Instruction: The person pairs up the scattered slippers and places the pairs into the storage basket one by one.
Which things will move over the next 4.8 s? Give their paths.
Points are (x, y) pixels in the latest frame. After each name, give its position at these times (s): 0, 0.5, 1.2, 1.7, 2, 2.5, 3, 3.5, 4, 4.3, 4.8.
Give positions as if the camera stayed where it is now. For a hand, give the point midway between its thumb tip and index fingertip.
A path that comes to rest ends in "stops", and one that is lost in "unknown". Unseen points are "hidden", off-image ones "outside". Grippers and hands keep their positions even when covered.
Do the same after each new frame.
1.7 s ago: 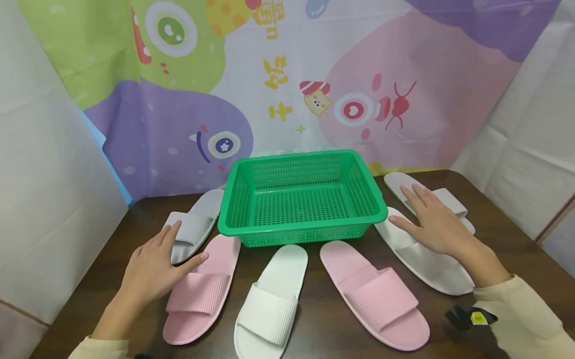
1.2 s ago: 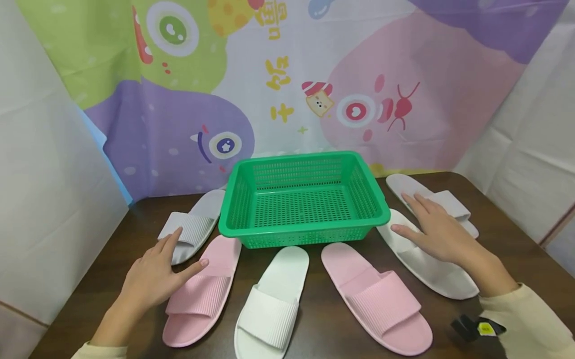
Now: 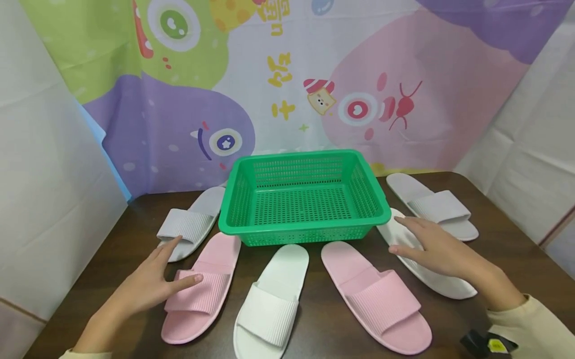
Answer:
left hand: (194, 252) (194, 263) (196, 269) (197, 274) (198, 276) (196, 278) (188, 273) (189, 278) (193, 283) stops
right hand: (385, 230) (380, 239) (373, 254) (374, 273) (374, 280) (375, 275) (375, 268) (374, 271) (374, 281) stops

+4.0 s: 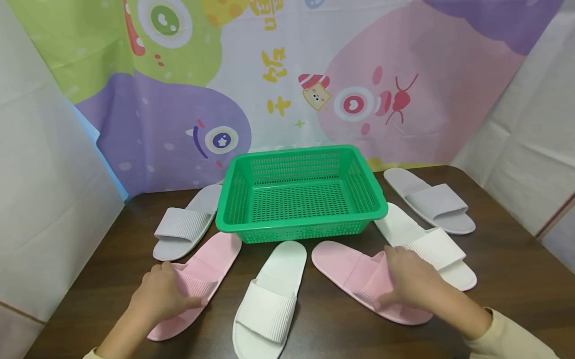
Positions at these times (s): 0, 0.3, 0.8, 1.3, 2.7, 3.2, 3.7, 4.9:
pink slipper: (194, 282) (194, 282) (195, 282) (193, 283) (193, 291) (202, 286) (207, 282) (217, 270)
pink slipper: (373, 280) (372, 281) (372, 281) (373, 277) (372, 269) (372, 266) (369, 261) (369, 248)
left hand: (191, 281) (190, 283) (190, 283) (187, 283) (183, 285) (191, 281) (193, 276) (201, 265)
right hand: (372, 276) (372, 277) (373, 277) (372, 276) (375, 264) (374, 258) (372, 254) (374, 242)

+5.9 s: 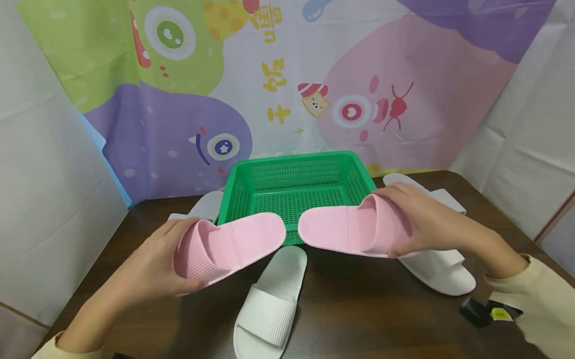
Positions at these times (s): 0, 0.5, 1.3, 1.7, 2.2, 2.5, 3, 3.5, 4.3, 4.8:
pink slipper: (225, 250) (226, 239) (228, 227) (229, 218) (233, 214) (232, 213) (235, 210) (238, 208) (244, 207) (245, 207)
pink slipper: (365, 229) (362, 220) (357, 204) (356, 198) (353, 196) (351, 196) (349, 196) (345, 197) (338, 199) (334, 199)
left hand: (208, 248) (206, 238) (208, 225) (209, 218) (212, 212) (212, 213) (214, 210) (217, 208) (222, 205) (224, 204)
right hand: (371, 226) (369, 216) (365, 198) (364, 194) (360, 191) (356, 190) (354, 189) (351, 190) (345, 191) (340, 192)

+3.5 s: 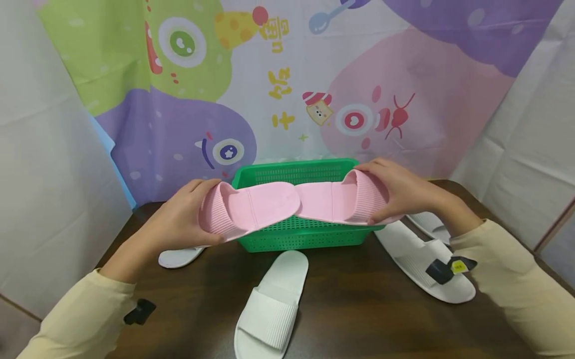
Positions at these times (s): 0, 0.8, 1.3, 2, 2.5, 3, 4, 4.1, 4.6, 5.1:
pink slipper: (243, 210) (249, 209) (250, 210) (253, 209) (255, 208) (256, 207) (262, 207) (264, 207) (268, 207) (277, 206)
pink slipper: (348, 201) (341, 203) (337, 203) (334, 203) (330, 204) stops
left hand: (223, 210) (228, 208) (230, 206) (233, 207) (234, 206) (235, 204) (241, 203) (243, 203) (247, 201) (255, 200)
right hand: (354, 195) (348, 196) (343, 197) (340, 196) (338, 196) (337, 196) (334, 196) stops

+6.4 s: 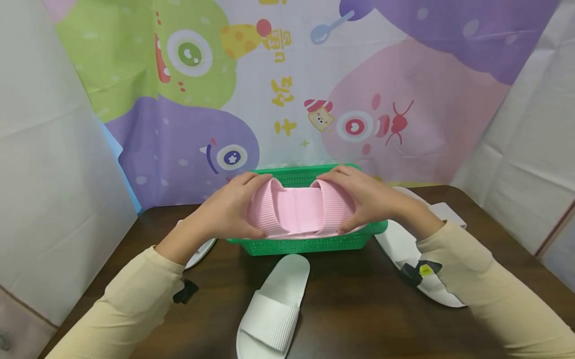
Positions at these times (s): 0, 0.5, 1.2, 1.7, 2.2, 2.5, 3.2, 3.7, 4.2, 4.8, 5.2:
pink slipper: (321, 210) (317, 210) (313, 213) (318, 212) (322, 210) (323, 208) (320, 211) (320, 215) (316, 222) (309, 209) (306, 205)
left hand: (268, 204) (272, 203) (278, 205) (276, 200) (248, 196) (245, 202) (248, 206) (253, 216) (246, 219) (239, 213) (237, 209)
right hand: (322, 206) (317, 205) (311, 209) (317, 208) (325, 206) (327, 204) (323, 207) (322, 210) (323, 204) (337, 194) (338, 190)

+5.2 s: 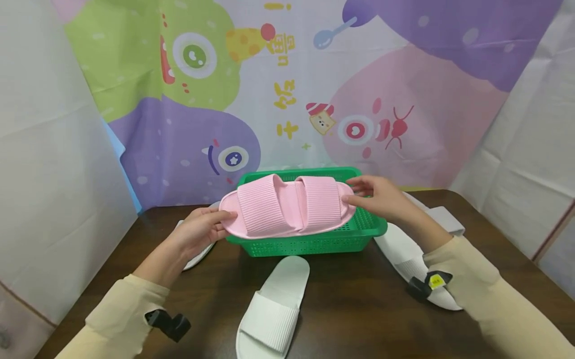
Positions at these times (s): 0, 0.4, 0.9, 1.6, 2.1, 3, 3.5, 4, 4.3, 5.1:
pink slipper: (279, 208) (279, 206) (281, 202) (283, 202) (284, 197) (294, 189) (298, 187) (297, 183) (296, 182) (288, 183)
pink slipper: (307, 206) (307, 203) (307, 201) (307, 200) (306, 194) (315, 187) (317, 183) (313, 180) (311, 179) (302, 178)
left hand: (238, 210) (238, 208) (240, 204) (241, 203) (240, 201) (226, 206) (233, 211) stops
right hand: (339, 192) (335, 195) (332, 194) (334, 191) (332, 185) (341, 181) (343, 176) (337, 173) (334, 172) (323, 169)

